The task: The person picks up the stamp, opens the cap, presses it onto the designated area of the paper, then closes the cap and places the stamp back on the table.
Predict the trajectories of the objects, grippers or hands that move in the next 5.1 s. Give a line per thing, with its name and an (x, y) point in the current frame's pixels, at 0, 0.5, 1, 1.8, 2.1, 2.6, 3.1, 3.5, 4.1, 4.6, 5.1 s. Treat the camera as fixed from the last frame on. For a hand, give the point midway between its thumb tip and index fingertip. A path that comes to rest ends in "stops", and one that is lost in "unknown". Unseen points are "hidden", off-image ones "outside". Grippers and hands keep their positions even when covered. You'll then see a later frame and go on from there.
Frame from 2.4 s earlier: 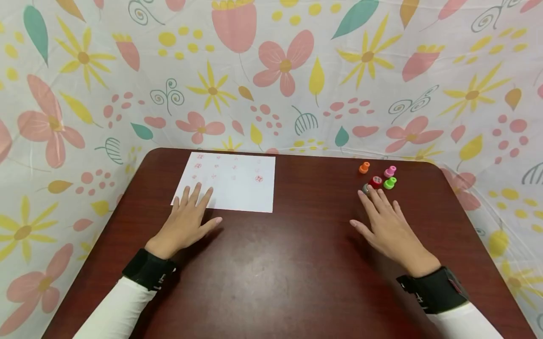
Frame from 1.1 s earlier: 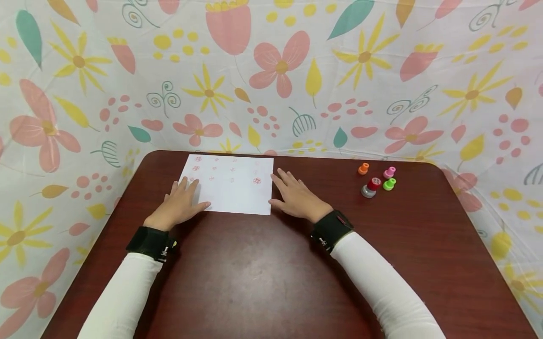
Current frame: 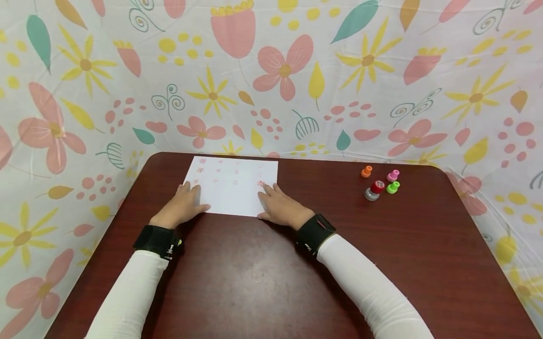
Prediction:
white stamped paper sheet: (230, 186) (238, 187) (249, 188) (261, 190) (266, 191) (275, 190) (287, 191) (295, 192) (300, 191) (294, 193) (294, 193)
left hand: (211, 195) (217, 201) (227, 203) (240, 203) (245, 205) (254, 206) (264, 207) (272, 207) (277, 209) (279, 203) (272, 210)
right hand: (267, 205) (276, 205) (287, 207) (301, 209) (307, 210) (316, 212) (328, 213) (336, 213) (343, 214) (374, 184) (383, 185)

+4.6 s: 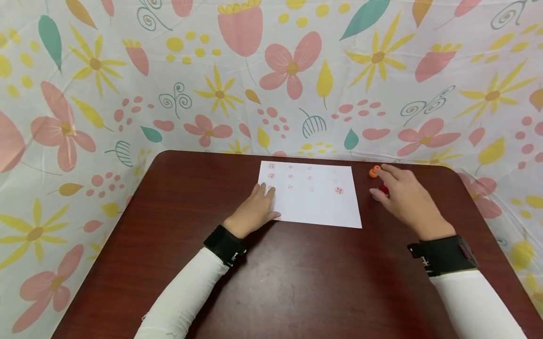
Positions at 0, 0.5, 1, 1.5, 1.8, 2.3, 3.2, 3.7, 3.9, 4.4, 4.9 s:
red and grey stamp: (384, 189) (384, 189) (381, 189) (375, 185) (359, 178) (329, 182) (307, 189) (304, 190) (303, 190) (302, 188) (299, 189)
grey stamp cap: (378, 197) (378, 197) (376, 197) (368, 189) (349, 183) (315, 184) (290, 189) (287, 189) (286, 189) (284, 189) (281, 189)
left hand: (285, 202) (278, 210) (272, 209) (270, 199) (282, 193) (302, 189) (309, 189) (305, 190) (304, 189) (302, 189) (299, 190)
right hand: (382, 184) (392, 185) (386, 190) (383, 183) (366, 177) (339, 183) (314, 191) (311, 193) (310, 193) (309, 192) (305, 192)

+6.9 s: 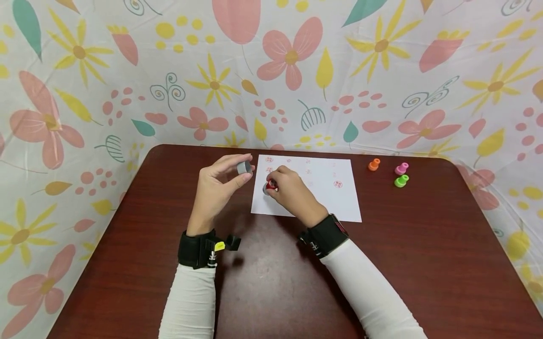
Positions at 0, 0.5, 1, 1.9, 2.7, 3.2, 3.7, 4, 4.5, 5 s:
red and grey stamp: (271, 186) (264, 189) (261, 192) (261, 198) (261, 198) (261, 198) (265, 184) (283, 172) (299, 175) (297, 177)
grey stamp cap: (243, 168) (239, 166) (239, 166) (242, 167) (241, 168) (240, 167) (237, 166) (244, 168) (264, 174) (272, 178)
left hand: (257, 166) (253, 163) (253, 163) (257, 165) (255, 164) (255, 165) (252, 164) (259, 166) (279, 175) (288, 178)
right hand: (275, 186) (270, 192) (269, 194) (269, 196) (269, 196) (268, 196) (271, 183) (289, 173) (306, 176) (302, 179)

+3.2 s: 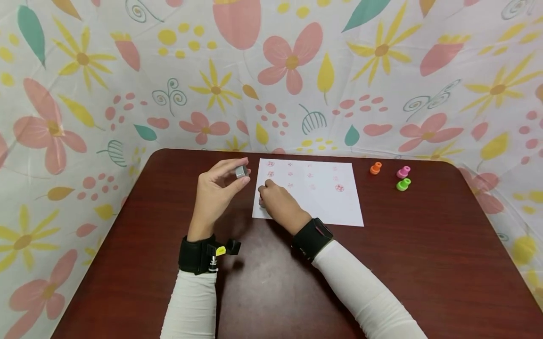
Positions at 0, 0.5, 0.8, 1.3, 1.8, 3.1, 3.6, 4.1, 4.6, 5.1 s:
red and grey stamp: (262, 202) (265, 188) (283, 177) (299, 179) (297, 182) (291, 185) (275, 185) (232, 169) (214, 165) (210, 166)
grey stamp cap: (241, 171) (238, 170) (244, 172) (265, 178) (272, 182) (279, 190) (267, 189) (239, 180) (219, 174) (216, 174)
left hand: (255, 170) (253, 169) (260, 171) (280, 179) (289, 182) (297, 185) (285, 183) (248, 174) (226, 167) (222, 166)
right hand: (269, 200) (272, 187) (290, 177) (307, 180) (303, 183) (295, 183) (296, 186) (318, 180) (353, 182) (382, 172)

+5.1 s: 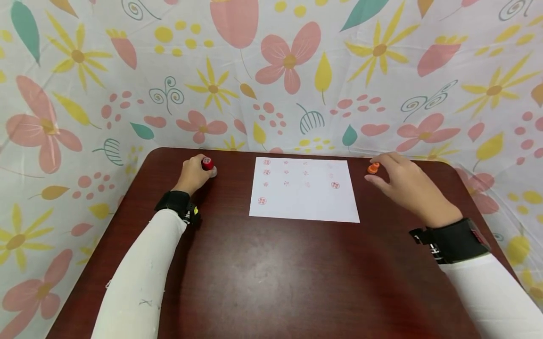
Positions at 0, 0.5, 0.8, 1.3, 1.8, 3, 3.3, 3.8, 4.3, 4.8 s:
small orange stamp: (374, 168) (374, 168) (374, 168) (372, 168) (371, 168) (344, 162) (331, 168) (312, 182) (305, 185) (300, 186)
orange stamp cap: (372, 171) (372, 171) (372, 171) (371, 172) (371, 172) (336, 163) (322, 168) (302, 181) (294, 184) (289, 186)
left hand: (220, 166) (219, 159) (225, 164) (254, 196) (257, 204) (267, 174) (277, 170) (305, 176) (309, 182) (304, 185)
right hand: (379, 172) (384, 163) (381, 165) (380, 166) (380, 167) (350, 164) (338, 171) (317, 183) (310, 187) (306, 189)

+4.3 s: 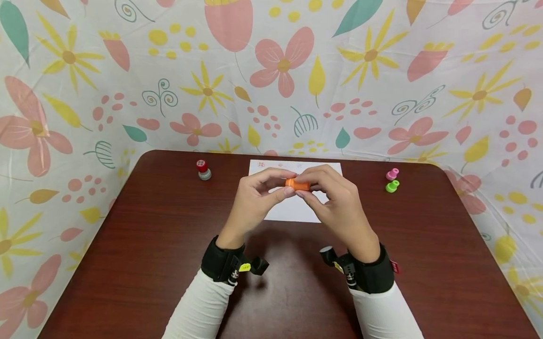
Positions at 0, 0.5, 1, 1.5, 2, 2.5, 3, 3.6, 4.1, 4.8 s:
small orange stamp: (300, 186) (295, 188) (301, 184) (291, 189) (282, 198) (277, 200) (276, 201) (278, 201) (277, 201) (287, 187)
orange stamp cap: (288, 185) (284, 188) (266, 175) (245, 167) (233, 163) (228, 162) (227, 162) (232, 164) (235, 164) (243, 167)
left hand: (303, 184) (299, 187) (277, 176) (256, 168) (245, 164) (240, 162) (238, 161) (244, 164) (247, 165) (255, 167)
right hand: (304, 189) (300, 191) (306, 187) (298, 191) (290, 198) (286, 199) (284, 199) (287, 199) (287, 200) (292, 190)

